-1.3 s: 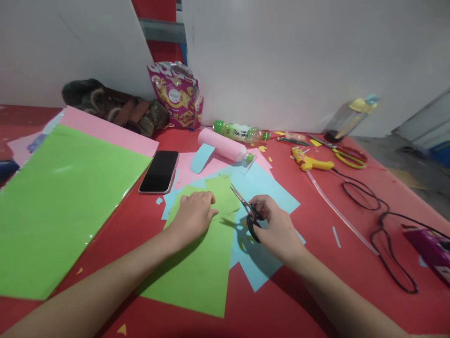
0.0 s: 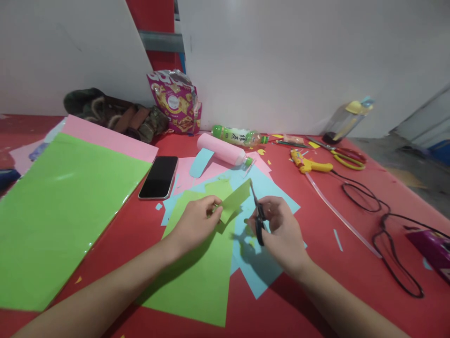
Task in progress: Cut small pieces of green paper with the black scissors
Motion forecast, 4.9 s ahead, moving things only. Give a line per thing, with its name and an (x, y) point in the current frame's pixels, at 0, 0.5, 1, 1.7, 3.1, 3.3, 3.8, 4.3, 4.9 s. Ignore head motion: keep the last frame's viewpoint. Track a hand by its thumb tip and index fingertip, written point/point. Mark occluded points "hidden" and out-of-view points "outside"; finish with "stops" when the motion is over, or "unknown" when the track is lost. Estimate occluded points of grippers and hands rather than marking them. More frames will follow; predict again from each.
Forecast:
black scissors: (259, 214) (275, 200) (265, 209) (262, 209) (261, 207) (260, 209) (252, 217) (245, 224) (250, 218)
green paper strip: (235, 201) (245, 215) (245, 238) (236, 250) (237, 252) (237, 254) (231, 258) (225, 274) (231, 271)
left hand: (223, 207)/(222, 211) (229, 220)/(231, 224) (238, 236)/(237, 242) (241, 232)/(243, 222) (244, 233)/(248, 220) (244, 234)/(246, 223) (243, 230)/(243, 238) (239, 239)/(239, 242) (235, 229)/(230, 235)
right hand: (252, 219)/(259, 203) (261, 208)/(276, 194) (254, 216)/(266, 201) (253, 218)/(264, 201) (253, 215)/(264, 199) (250, 217)/(262, 200) (239, 230)/(251, 208) (235, 243)/(243, 217) (238, 231)/(248, 211)

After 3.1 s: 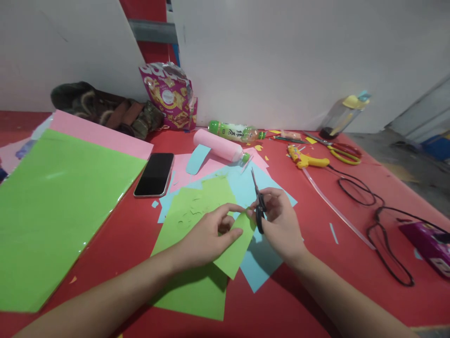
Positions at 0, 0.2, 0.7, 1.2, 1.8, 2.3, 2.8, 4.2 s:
black scissors: (259, 202) (258, 204) (249, 213) (243, 219) (247, 214) (252, 208) (266, 195) (239, 224)
green paper strip: (235, 247) (234, 249) (228, 254) (223, 270) (229, 266) (237, 217) (242, 215) (238, 180)
left hand: (241, 228)/(245, 215) (241, 229)/(244, 219) (241, 225)/(241, 233) (236, 234)/(236, 237) (232, 225)/(228, 231) (223, 198)/(220, 205) (228, 224)/(225, 227) (226, 201)/(223, 208)
right hand: (250, 210)/(261, 194) (247, 212)/(259, 195) (237, 225)/(248, 203) (232, 238)/(240, 213) (235, 227)/(245, 206) (240, 225)/(252, 201) (253, 206)/(265, 190) (239, 234)/(236, 223)

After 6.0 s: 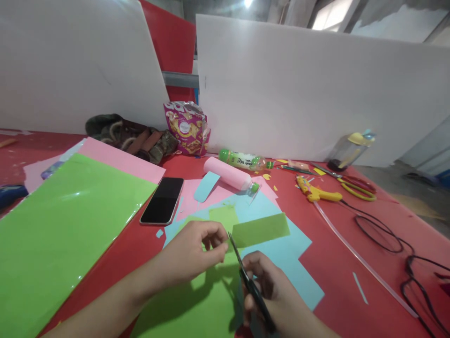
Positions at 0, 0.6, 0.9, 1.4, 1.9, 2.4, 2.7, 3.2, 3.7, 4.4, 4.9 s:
black scissors: (246, 277) (240, 282) (245, 271) (263, 263) (260, 266) (266, 261) (267, 260) (268, 261) (269, 259) stops
green paper strip: (259, 231) (245, 250) (225, 228) stops
small green paper piece: hidden hidden (217, 252) (238, 275) (242, 286) (246, 272) (247, 272) (247, 271) (248, 281) (246, 271) (248, 273)
left hand: (226, 246)/(224, 253) (210, 255)/(208, 261) (212, 253)/(209, 257) (231, 273)/(231, 280) (234, 286)/(235, 296) (243, 274)/(238, 288) (247, 276)/(242, 291) (245, 272)/(241, 288) (245, 281)/(243, 296) (245, 272)/(244, 288) (246, 276)/(245, 294)
right hand: (233, 300)/(242, 272) (242, 305)/(238, 279) (237, 287)/(243, 266) (244, 277)/(258, 253) (240, 290)/(256, 257) (245, 274)/(263, 251) (245, 277)/(264, 250) (247, 276)/(265, 252) (248, 272)/(265, 250) (249, 273)/(265, 251) (251, 268)/(267, 249)

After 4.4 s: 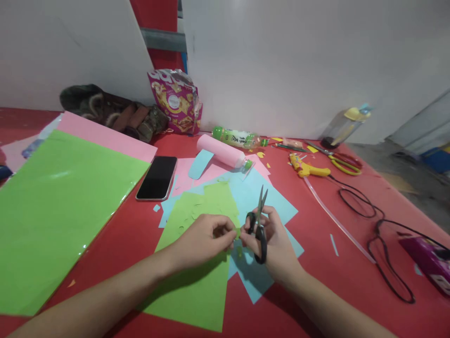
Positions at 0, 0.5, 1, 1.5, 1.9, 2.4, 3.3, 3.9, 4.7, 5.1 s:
black scissors: (258, 222) (259, 222) (258, 222) (257, 223) (254, 224) (240, 238) stops
small green paper piece: (238, 233) (239, 234) (239, 236) (238, 237) (237, 233) (229, 216) (229, 220) stops
left hand: (237, 234)/(235, 246) (237, 237)/(236, 251) (236, 240)/(237, 254) (235, 240)/(237, 255) (235, 232)/(233, 248) (226, 216)/(224, 230) (227, 220)/(225, 234) (228, 220)/(227, 234) (229, 221)/(224, 237) (231, 222)/(227, 239)
right hand: (240, 234)/(255, 216) (242, 230)/(257, 215) (241, 233)/(255, 216) (240, 235)/(255, 217) (240, 233)/(251, 218) (242, 257)/(236, 237) stops

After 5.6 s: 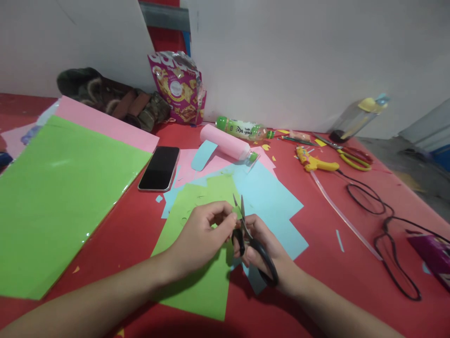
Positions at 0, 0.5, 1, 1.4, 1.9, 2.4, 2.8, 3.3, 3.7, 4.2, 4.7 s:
black scissors: (245, 231) (246, 231) (245, 232) (243, 234) (241, 239) (240, 241) (254, 229) (252, 234) (265, 222) (252, 228) (245, 237)
small green paper piece: (238, 215) (237, 214) (236, 214) (234, 214) (228, 214) (225, 221) (231, 243) (233, 254) (244, 232) (233, 216) (235, 216)
left hand: (238, 214)/(232, 234) (235, 215)/(230, 231) (234, 215)/(227, 229) (229, 214)/(223, 227) (220, 218)/(212, 228) (222, 219)/(213, 229) (220, 243)/(216, 251) (225, 250)/(221, 259) (241, 235)/(236, 248) (232, 213)/(228, 225) (233, 214)/(228, 229)
right hand: (249, 250)/(241, 233) (248, 250)/(242, 234) (246, 250)/(242, 235) (246, 254)/(242, 237) (241, 258)/(238, 240) (233, 254)/(238, 235) (237, 249)/(249, 222) (233, 249)/(248, 224) (247, 228)/(263, 217) (245, 238)/(248, 222) (243, 256)/(241, 237)

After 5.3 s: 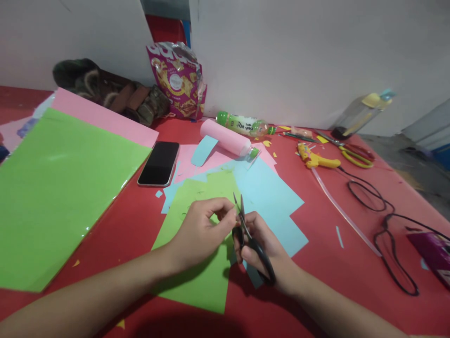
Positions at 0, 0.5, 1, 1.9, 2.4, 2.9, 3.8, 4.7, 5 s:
black scissors: (245, 232) (245, 231) (244, 231) (245, 232) (243, 236) (241, 240) (253, 230) (263, 221) (257, 220)
small green paper piece: (237, 212) (237, 212) (237, 211) (236, 211) (233, 211) (228, 213) (234, 247) (243, 229) (239, 226)
left hand: (232, 213)/(231, 227) (233, 211)/(230, 227) (233, 211)/(231, 227) (231, 210)/(226, 226) (228, 212)/(223, 226) (223, 214)/(215, 226) (224, 245)/(216, 253) (239, 231)/(237, 242) (237, 223)/(234, 235)
right hand: (244, 249)/(241, 233) (243, 249)/(242, 234) (242, 248)/(241, 235) (243, 251)/(243, 236) (242, 257)/(242, 239) (232, 257)/(240, 238) (233, 248)/(249, 221) (242, 232)/(261, 212) (244, 228)/(254, 213)

